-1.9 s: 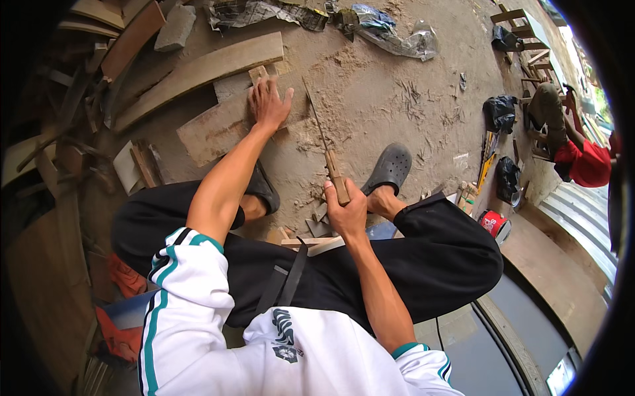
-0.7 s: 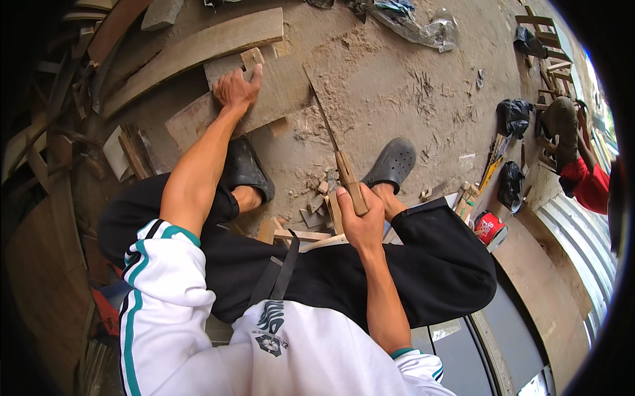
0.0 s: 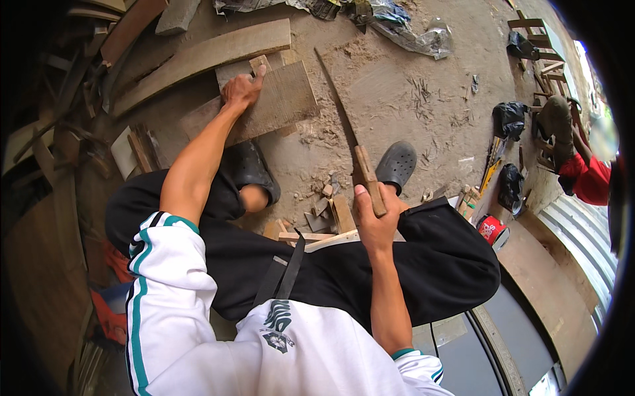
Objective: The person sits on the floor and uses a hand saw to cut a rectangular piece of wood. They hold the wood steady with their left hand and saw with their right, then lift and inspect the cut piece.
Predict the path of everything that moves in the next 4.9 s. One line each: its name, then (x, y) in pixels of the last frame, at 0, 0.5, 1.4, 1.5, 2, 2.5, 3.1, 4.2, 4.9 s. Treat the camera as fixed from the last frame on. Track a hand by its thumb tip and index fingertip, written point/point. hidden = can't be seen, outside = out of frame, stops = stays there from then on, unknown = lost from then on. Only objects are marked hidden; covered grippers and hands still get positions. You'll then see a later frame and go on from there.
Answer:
hand saw with wooden handle: (353, 139) (435, 157) (389, 140) (384, 137) (381, 153) (340, 134) (343, 138) (340, 150) (344, 156)
rectangular wooden board: (254, 105) (270, 102) (254, 100) (251, 102) (248, 98) (252, 101) (257, 99) hidden hidden
left hand: (269, 70)/(250, 85) (283, 67)/(264, 75) (289, 79)/(269, 59) (304, 114)/(298, 78) (295, 108)/(289, 80) (307, 99)/(289, 72) (311, 100)/(285, 68) unknown
right hand: (360, 186)/(362, 194) (435, 210)/(429, 223) (394, 185)/(390, 197) (390, 185)/(386, 196) (378, 198)/(379, 208) (344, 166)/(348, 179) (346, 172)/(353, 184) (345, 191)/(347, 196) (350, 192)/(352, 197)

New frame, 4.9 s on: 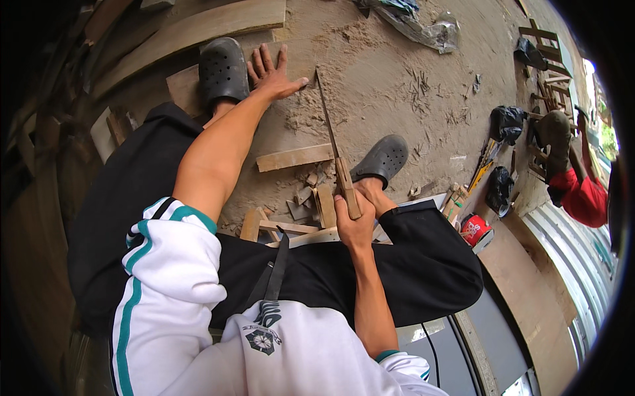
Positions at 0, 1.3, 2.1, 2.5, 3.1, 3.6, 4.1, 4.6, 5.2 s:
hand saw with wooden handle: (335, 148) (328, 122) (332, 135) (337, 166) (334, 141) (342, 160) (334, 135) (334, 153) (342, 165)
right hand: (338, 188)/(340, 192) (332, 168)/(333, 171) (332, 183)/(332, 178) (337, 202)/(337, 204) (335, 186)/(337, 191) (347, 209)/(348, 214) (335, 178)/(335, 183) (338, 199)/(336, 194) (343, 205)/(344, 205)

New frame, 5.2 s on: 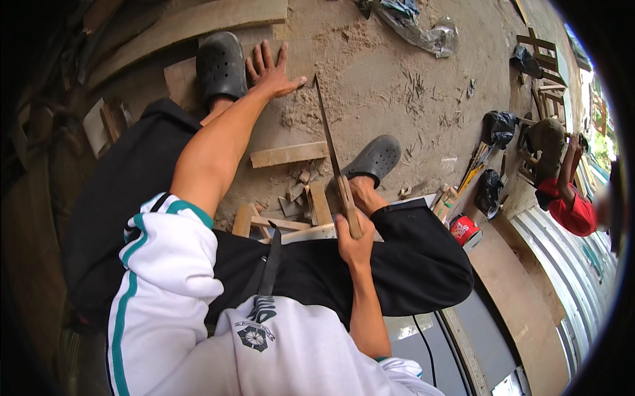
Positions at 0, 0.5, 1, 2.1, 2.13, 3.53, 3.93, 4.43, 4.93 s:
hand saw with wooden handle: (335, 163) (328, 139) (327, 135) (334, 162) (328, 144) (370, 169) (386, 156) (336, 142) (333, 142)
right hand: (336, 203)/(336, 203) (330, 188)/(328, 179) (331, 183)/(331, 186) (333, 190)/(332, 191) (332, 189)/(331, 192) (362, 197)/(363, 198) (373, 195)/(372, 197) (330, 172)/(332, 180) (338, 183)/(339, 192)

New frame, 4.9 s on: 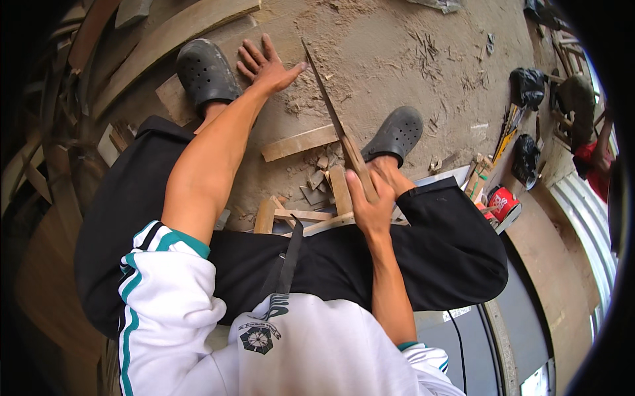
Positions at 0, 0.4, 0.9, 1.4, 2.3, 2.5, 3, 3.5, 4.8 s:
hand saw with wooden handle: (338, 127) (332, 124) (333, 112) (336, 102) (332, 117) (333, 139) (337, 117) (328, 86) (329, 101)
right hand: (349, 172)/(353, 182) (343, 172)/(348, 177) (346, 158)/(347, 158) (348, 153)/(348, 154) (344, 166)/(347, 173) (348, 192)/(350, 197) (346, 169)/(351, 177) (340, 137)/(341, 141) (338, 150)/(339, 151)

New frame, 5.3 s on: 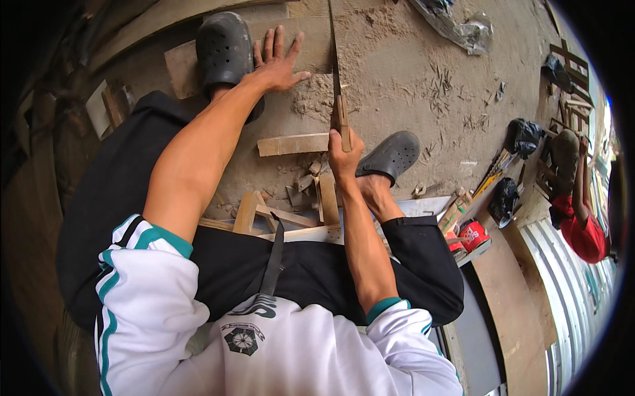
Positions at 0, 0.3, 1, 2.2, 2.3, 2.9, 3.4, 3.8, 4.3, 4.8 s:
hand saw with wooden handle: (336, 81) (339, 82) (334, 98) (339, 87) (337, 115) (339, 116) (338, 82) (338, 80) (338, 116) (337, 82)
right hand: (332, 135)/(333, 133) (336, 140)/(337, 144) (331, 149)/(333, 154) (338, 146)/(338, 149) (338, 161)/(339, 162) (337, 164)/(338, 163) (337, 140)/(338, 142) (335, 147)/(337, 142) (336, 172)/(337, 165) (337, 154)/(339, 155)

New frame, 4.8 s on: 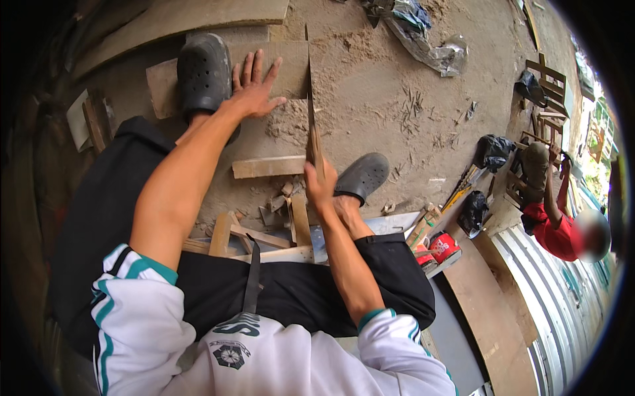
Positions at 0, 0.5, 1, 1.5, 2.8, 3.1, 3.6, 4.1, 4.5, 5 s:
hand saw with wooden handle: (312, 109) (310, 147) (308, 109) (306, 144) (442, 257) (426, 250) (347, 169) (344, 160) (334, 157) (338, 166)
rectangular wooden board: (232, 76) (232, 76) (232, 77) (230, 76) (236, 73) (232, 67) (226, 68) (219, 71) (225, 66) (224, 65)
right hand: (309, 180)/(310, 180) (309, 189)/(311, 189) (299, 172)/(300, 170) (305, 205)/(308, 201) (417, 303)/(422, 300) (408, 294)/(412, 290) (338, 209)/(344, 214) (338, 201)/(351, 203) (325, 203)/(347, 181) (347, 222)/(358, 191)

